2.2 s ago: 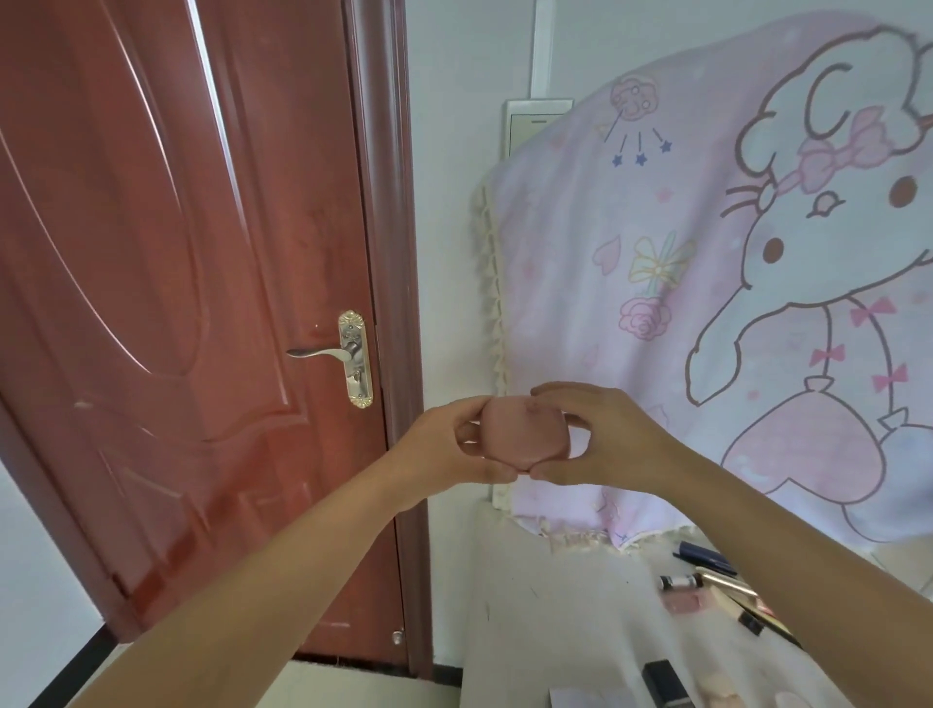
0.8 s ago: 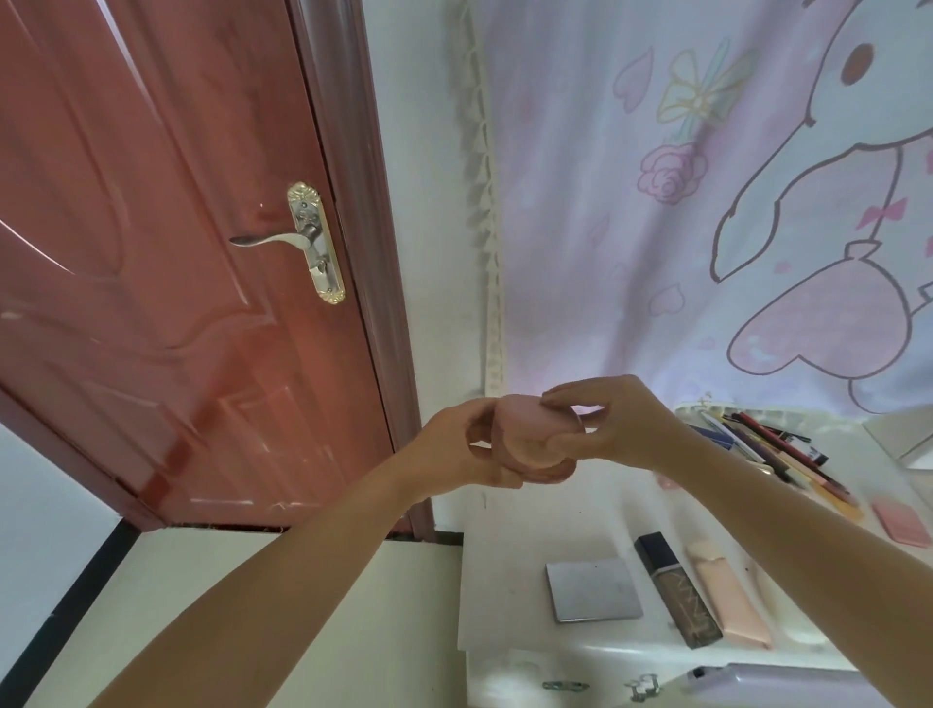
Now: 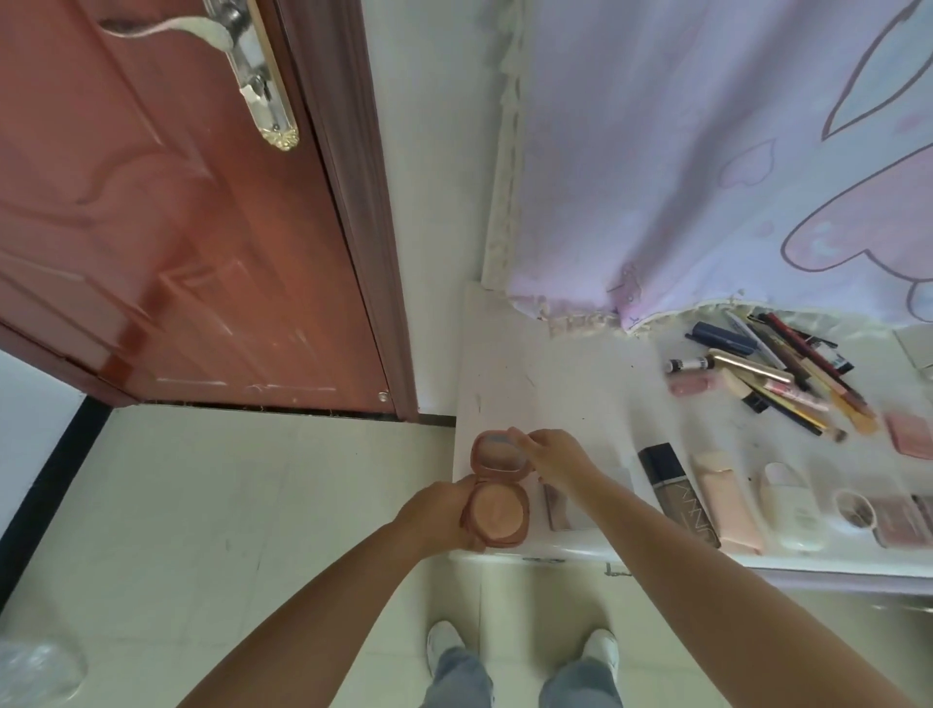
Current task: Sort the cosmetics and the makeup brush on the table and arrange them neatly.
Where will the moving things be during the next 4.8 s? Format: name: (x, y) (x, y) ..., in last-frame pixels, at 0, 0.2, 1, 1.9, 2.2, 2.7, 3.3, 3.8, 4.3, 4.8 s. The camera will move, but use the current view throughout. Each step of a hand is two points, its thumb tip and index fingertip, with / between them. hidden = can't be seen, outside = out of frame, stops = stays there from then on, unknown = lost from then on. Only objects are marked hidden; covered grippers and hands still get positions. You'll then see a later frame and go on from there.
rectangular silver powder compact: (563, 508) (563, 508) (586, 502) (581, 442) (563, 448) (587, 505) (617, 509) (613, 500) (626, 495) (644, 506)
dark square foundation bottle: (685, 512) (685, 512) (685, 512) (685, 512) (685, 512) (685, 512) (685, 512) (685, 512) (710, 521) (756, 501)
black square foundation cap: (660, 463) (660, 463) (660, 463) hidden hidden hidden hidden hidden (665, 456) (742, 444)
left hand: (486, 546)/(490, 484) (487, 538)/(490, 476) (501, 526)/(484, 477) (549, 484)/(545, 383) (530, 491)/(529, 385) (545, 523)/(565, 457) (586, 531)/(575, 497) (578, 538)/(545, 507) (619, 524)/(587, 504) (728, 530)/(663, 473)
right hand: (509, 427)/(519, 463) (516, 429)/(518, 444) (585, 528)/(581, 468) (566, 481)/(563, 406) (550, 484)/(547, 421) (593, 466)/(576, 467) (604, 448)/(608, 467) (594, 441)/(595, 460) (650, 461)/(664, 456) (737, 456)/(714, 436)

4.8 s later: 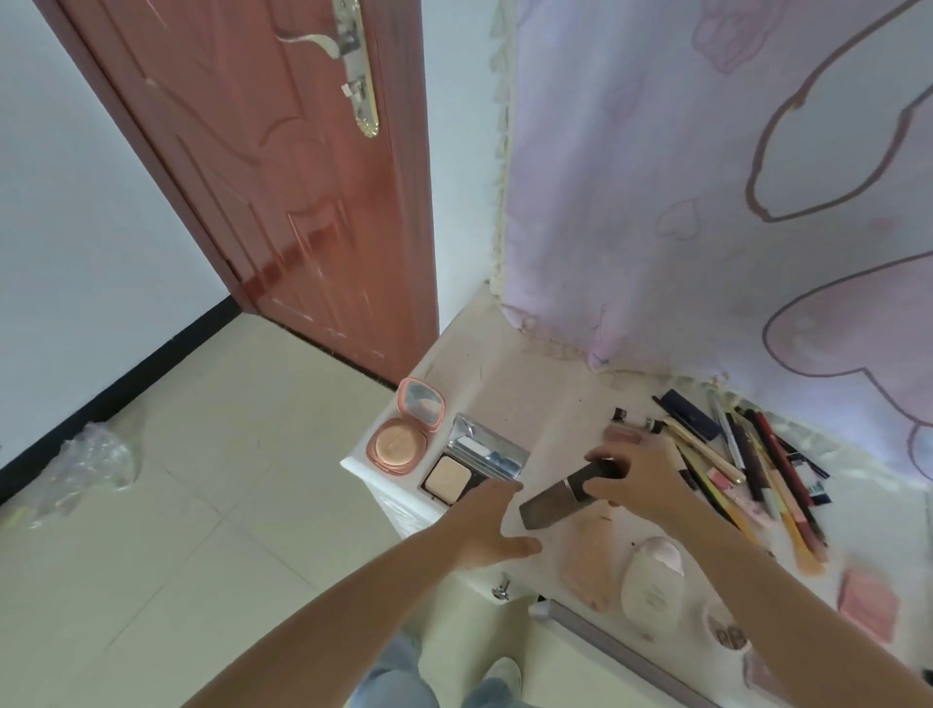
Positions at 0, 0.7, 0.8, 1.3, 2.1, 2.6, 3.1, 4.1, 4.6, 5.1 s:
dark square foundation bottle: (551, 505) (567, 446) (571, 442) (543, 404) (574, 466) (564, 446) (541, 496) (529, 510) stops
black square foundation cap: (596, 476) (627, 451) (632, 449) (714, 421) (652, 459) (632, 419) (564, 473) (539, 489) stops
peach cosmetic tube: (589, 558) (589, 558) (589, 558) (589, 558) (589, 558) (589, 558) (589, 558) (604, 556) (778, 514) outside
left hand: (541, 541)/(526, 477) (568, 454)/(567, 420) (561, 449)/(558, 417) (542, 420)/(531, 390) (575, 484)/(579, 464) (564, 476)/(568, 450) (499, 441)/(515, 422) (517, 417)/(544, 378) (744, 566)/(749, 444) outside
right hand: (587, 485)/(579, 462) (601, 446)/(610, 441) (607, 443)/(614, 439) (682, 423)/(684, 413) (619, 471)/(620, 446) (595, 462)/(628, 394) (549, 501)/(567, 462) (602, 512)/(625, 513) (830, 522)/(826, 517) outside

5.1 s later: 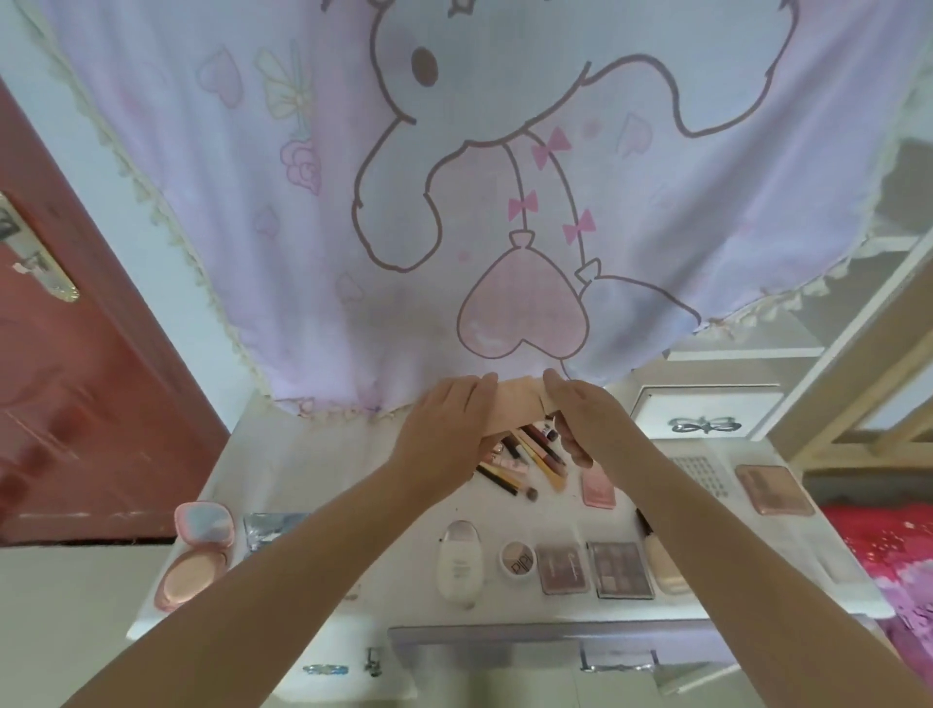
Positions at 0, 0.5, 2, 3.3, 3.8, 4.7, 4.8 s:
peach cosmetic tube: (513, 403) (506, 413) (415, 542) (377, 552) (382, 543) stops
white oval bottle with silver cap: (459, 562) (459, 562) (459, 562) (458, 564) (456, 570) (461, 521) (458, 523)
left hand: (505, 425)/(489, 383) (499, 428)/(492, 435) (416, 537)/(421, 552) (379, 594)/(349, 590) (413, 593)/(397, 559) (450, 507)/(433, 509) (443, 505)/(427, 509)
right hand: (540, 373)/(549, 411) (540, 394)/(520, 373) (448, 496)/(438, 495) (453, 514)/(443, 507) (438, 544)/(453, 531) (478, 503)/(484, 526) (474, 508)/(474, 532)

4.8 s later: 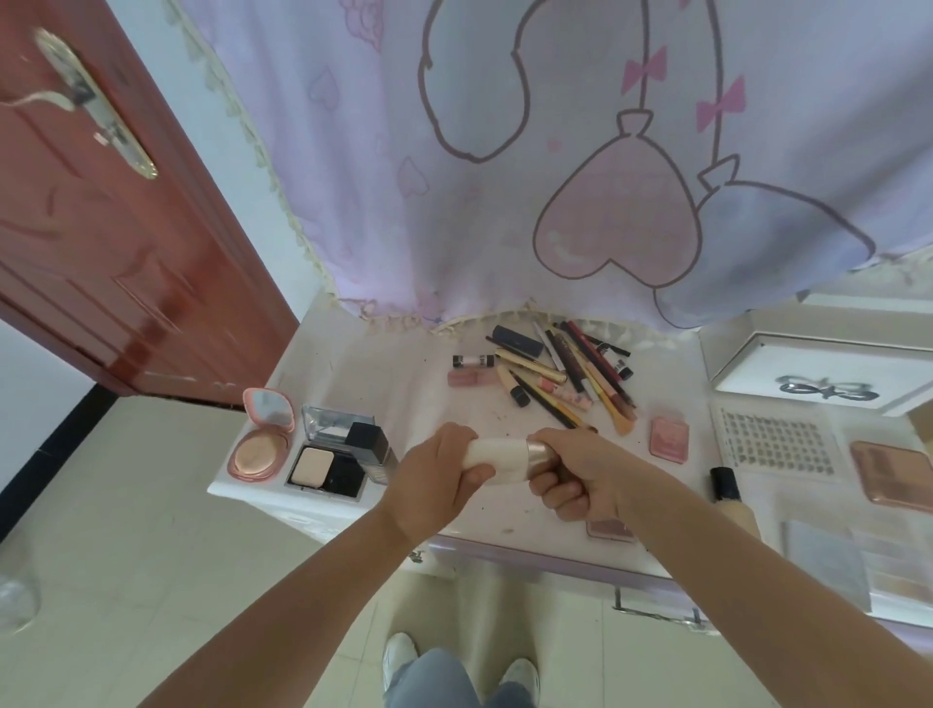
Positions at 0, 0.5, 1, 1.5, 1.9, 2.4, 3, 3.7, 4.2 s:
white oval bottle with silver cap: (504, 458) (487, 450) (481, 469) (465, 479) (482, 479) (479, 483) (463, 504) (459, 475) (478, 470)
left hand: (490, 439)/(473, 437) (455, 415)/(465, 450) (455, 436)/(475, 468) (441, 444)/(464, 474) (464, 463)/(479, 472) (466, 480)/(471, 471) (465, 506)/(465, 516) (466, 503)/(459, 507) (466, 514)/(462, 503)
right hand: (525, 443)/(522, 469) (506, 416)/(496, 397) (522, 453)/(512, 405) (521, 438)/(511, 438) (539, 440)/(515, 420) (536, 463)/(509, 428) (514, 475)/(505, 463) (501, 456)/(488, 447) (551, 513)/(548, 473)

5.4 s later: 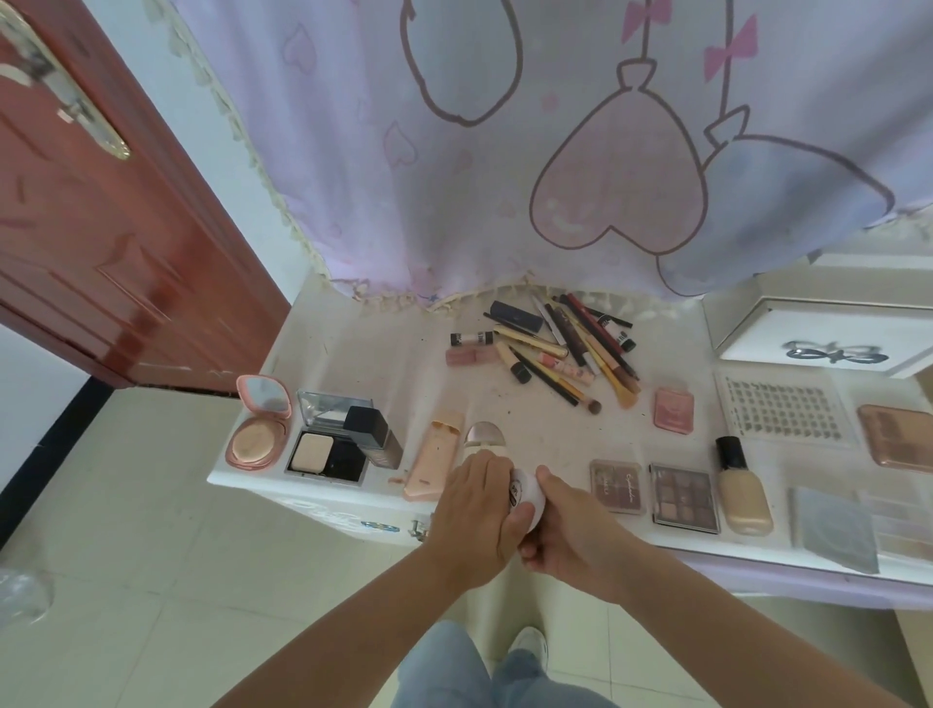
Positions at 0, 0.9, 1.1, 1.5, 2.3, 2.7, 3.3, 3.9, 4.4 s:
small round concealer pot: (522, 498) (546, 482) (551, 470) (519, 479) (541, 496) (533, 488) stops
round concealer lid with black lettering: (528, 496) (551, 478) (556, 467) (548, 477) (567, 451) (539, 450) stops
small pink four-pan eyeshadow palette: (617, 486) (617, 486) (617, 486) (617, 486) (617, 486) (617, 486) (617, 487) (663, 419) (663, 384)
left hand: (523, 477)/(506, 485) (549, 461)/(531, 473) (557, 456)/(540, 459) (497, 445)/(527, 492) (510, 478)/(558, 505) (503, 479)/(535, 507) (543, 501)/(553, 499) (606, 411)/(615, 397) (625, 410)/(632, 341)
right hand: (531, 467)/(497, 502) (548, 444)/(549, 504) (554, 426)/(548, 493) (537, 472)/(537, 453) (561, 465)/(560, 419) (538, 463)/(537, 424) (619, 513)/(601, 464) (661, 431)/(637, 400) (620, 413)/(632, 369)

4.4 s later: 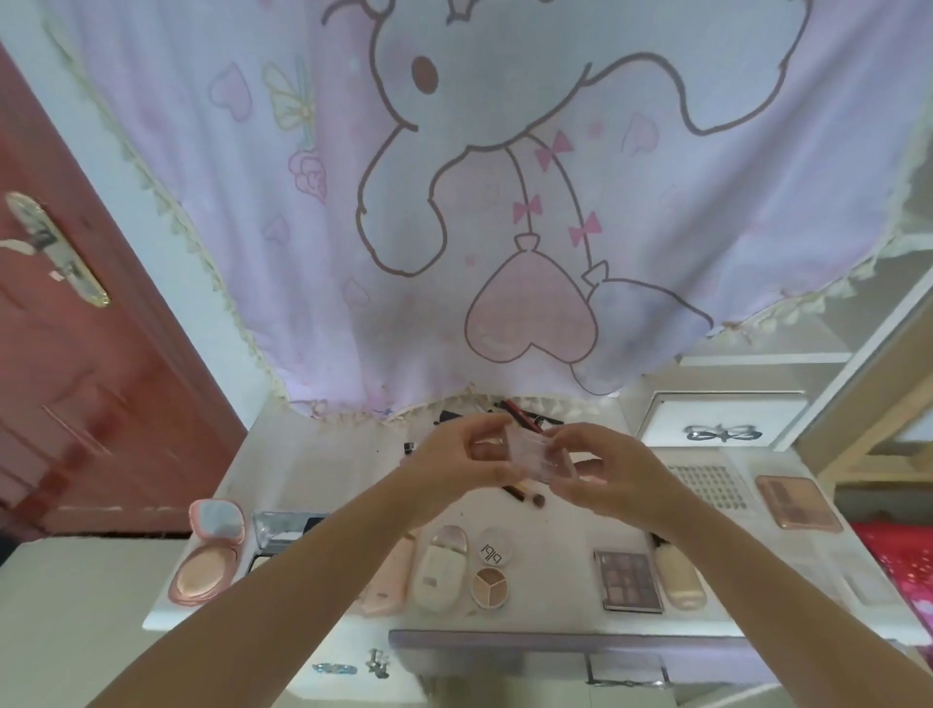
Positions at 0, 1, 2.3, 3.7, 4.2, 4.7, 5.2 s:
small pink four-pan eyeshadow palette: (536, 454) (496, 522) (613, 530) (571, 570) (648, 569) stops
dark nine-pan eyeshadow palette: (628, 581) (628, 581) (628, 581) (621, 578) (630, 517) (673, 416) (669, 408)
left hand: (535, 485)/(534, 431) (511, 557)/(525, 483) (553, 598)/(537, 553) (548, 608)/(530, 589) (605, 532)/(599, 518) (670, 440)/(660, 397) (636, 435)/(647, 396)
right hand: (536, 490)/(540, 454) (540, 579)/(542, 541) (574, 481)/(581, 507) (633, 601)/(596, 538) (679, 535)/(621, 505) (695, 456)/(670, 403) (676, 434)/(670, 396)

